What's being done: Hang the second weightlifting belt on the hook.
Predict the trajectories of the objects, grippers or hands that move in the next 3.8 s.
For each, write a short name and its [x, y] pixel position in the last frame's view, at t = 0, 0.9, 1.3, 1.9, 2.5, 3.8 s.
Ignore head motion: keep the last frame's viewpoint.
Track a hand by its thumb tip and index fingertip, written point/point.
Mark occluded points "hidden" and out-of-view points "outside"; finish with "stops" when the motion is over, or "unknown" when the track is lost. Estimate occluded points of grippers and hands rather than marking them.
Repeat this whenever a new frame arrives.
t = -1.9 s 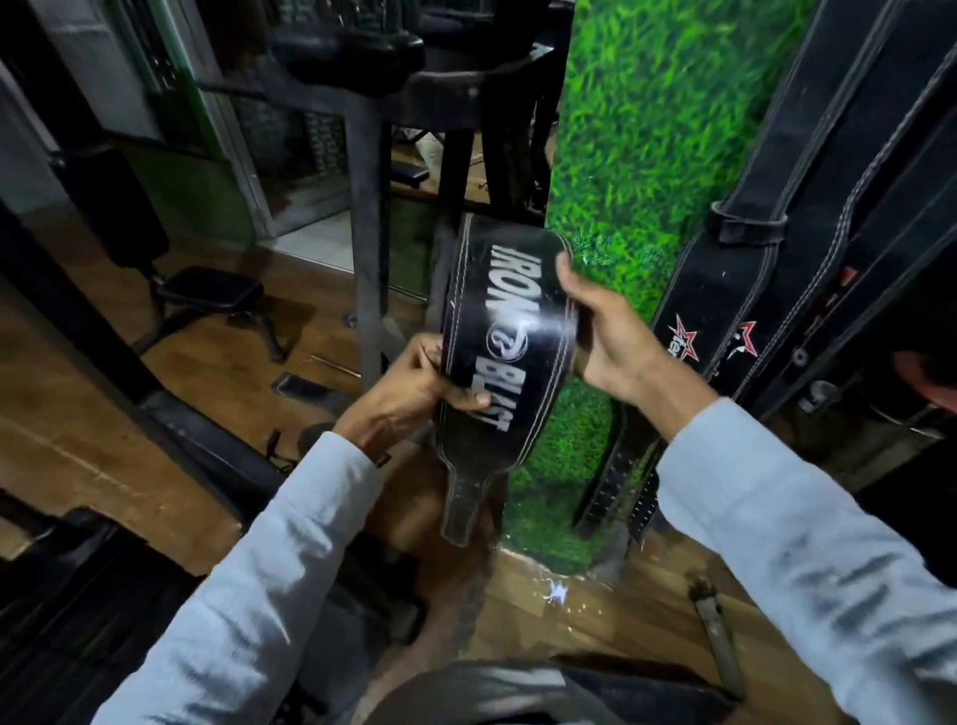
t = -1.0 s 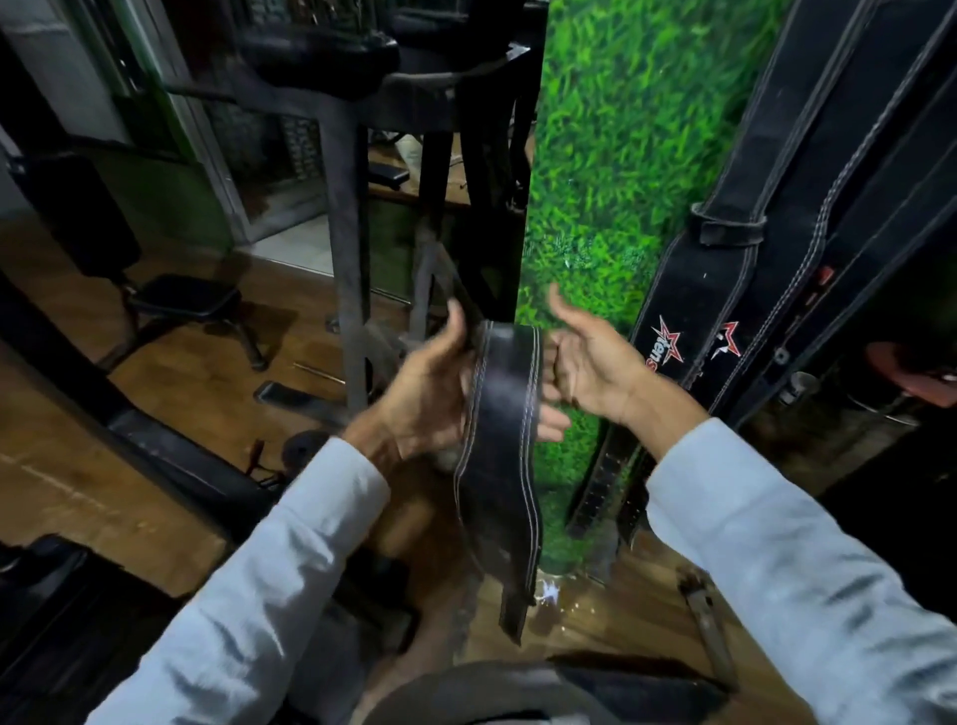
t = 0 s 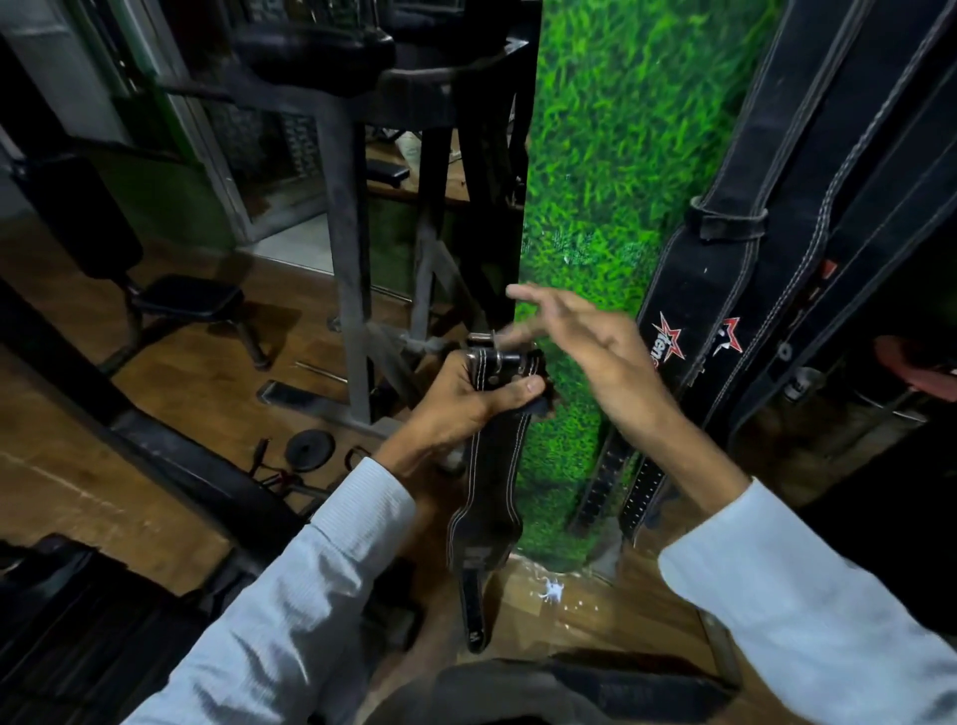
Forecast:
black Iron Blast weightlifting belt: [483, 541] [459, 568] [465, 571] [527, 534] [641, 305] [592, 335]
left hand: [529, 388]/[535, 377] [536, 382]/[533, 370] [533, 371]/[543, 360] [569, 327]/[559, 260] outside [575, 370]/[578, 345]
right hand: [542, 309]/[502, 348] [485, 382]/[499, 304] [518, 304]/[520, 300] [597, 161]/[584, 161] outside [588, 349]/[597, 323]

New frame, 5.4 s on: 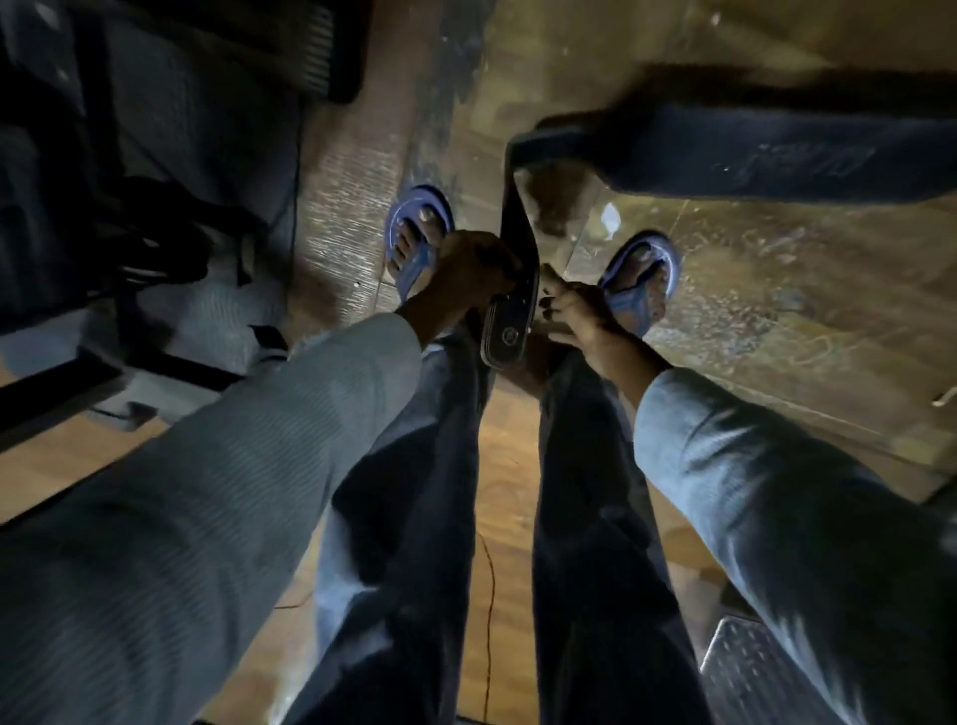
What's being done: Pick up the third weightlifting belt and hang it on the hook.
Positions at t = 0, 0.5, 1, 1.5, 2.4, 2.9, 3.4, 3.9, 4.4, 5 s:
right hand: [541, 274]/[538, 296] [941, 374]/[756, 359] unknown

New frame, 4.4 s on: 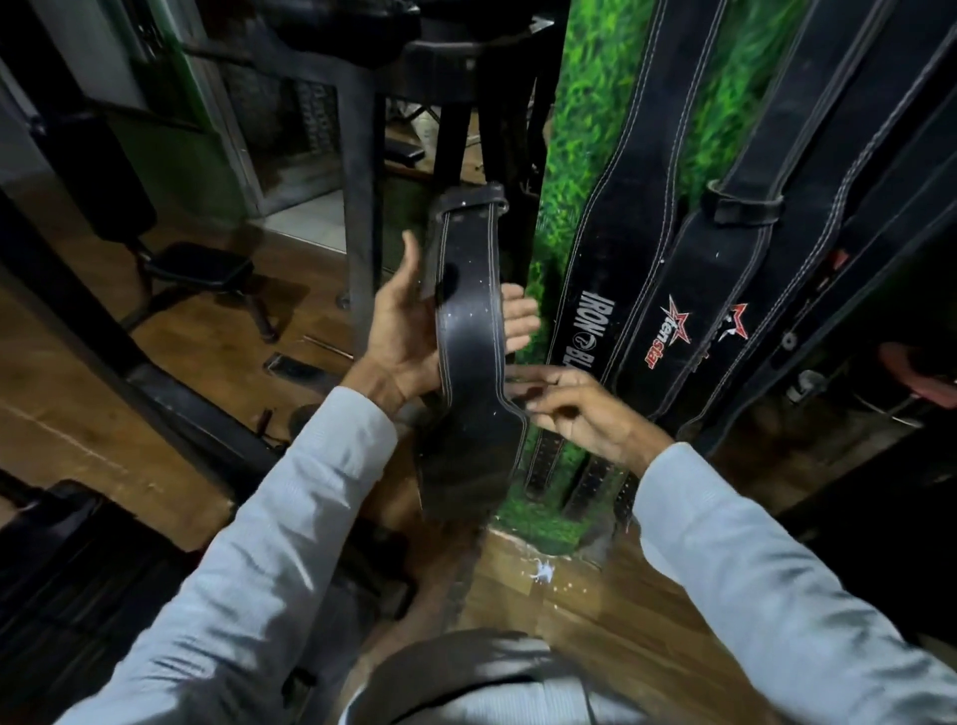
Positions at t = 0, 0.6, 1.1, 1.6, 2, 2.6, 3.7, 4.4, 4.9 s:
black USI Universal weightlifting belt: [470, 456] [460, 556] [452, 554] [450, 514] [478, 420] [543, 292] [516, 389] [513, 472] [489, 545]
left hand: [417, 241]/[522, 304] [522, 353]/[510, 361] [524, 359]/[514, 357] [530, 325]/[521, 321] [545, 206]/[551, 199] outside [501, 324]/[502, 347] [489, 438]/[489, 432] [391, 700]/[399, 687]
right hand: [525, 409]/[506, 380] [507, 241]/[485, 252] [533, 148]/[462, 229] [492, 174]/[504, 222] outside outside [512, 216]/[541, 239] [491, 411]/[519, 417] outside/[478, 657]

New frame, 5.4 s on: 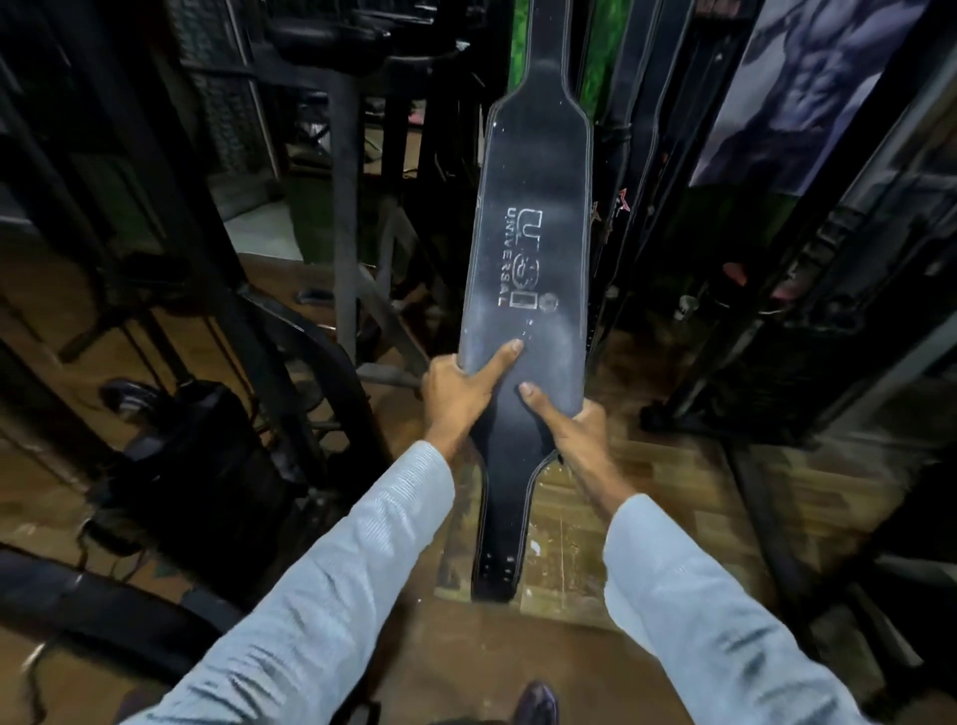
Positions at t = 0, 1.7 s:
black USI Universal weightlifting belt: [526, 266] [514, 284]
left hand: [519, 339]/[499, 358] [472, 513]/[471, 503]
right hand: [517, 388]/[527, 389] [549, 502]/[547, 482]

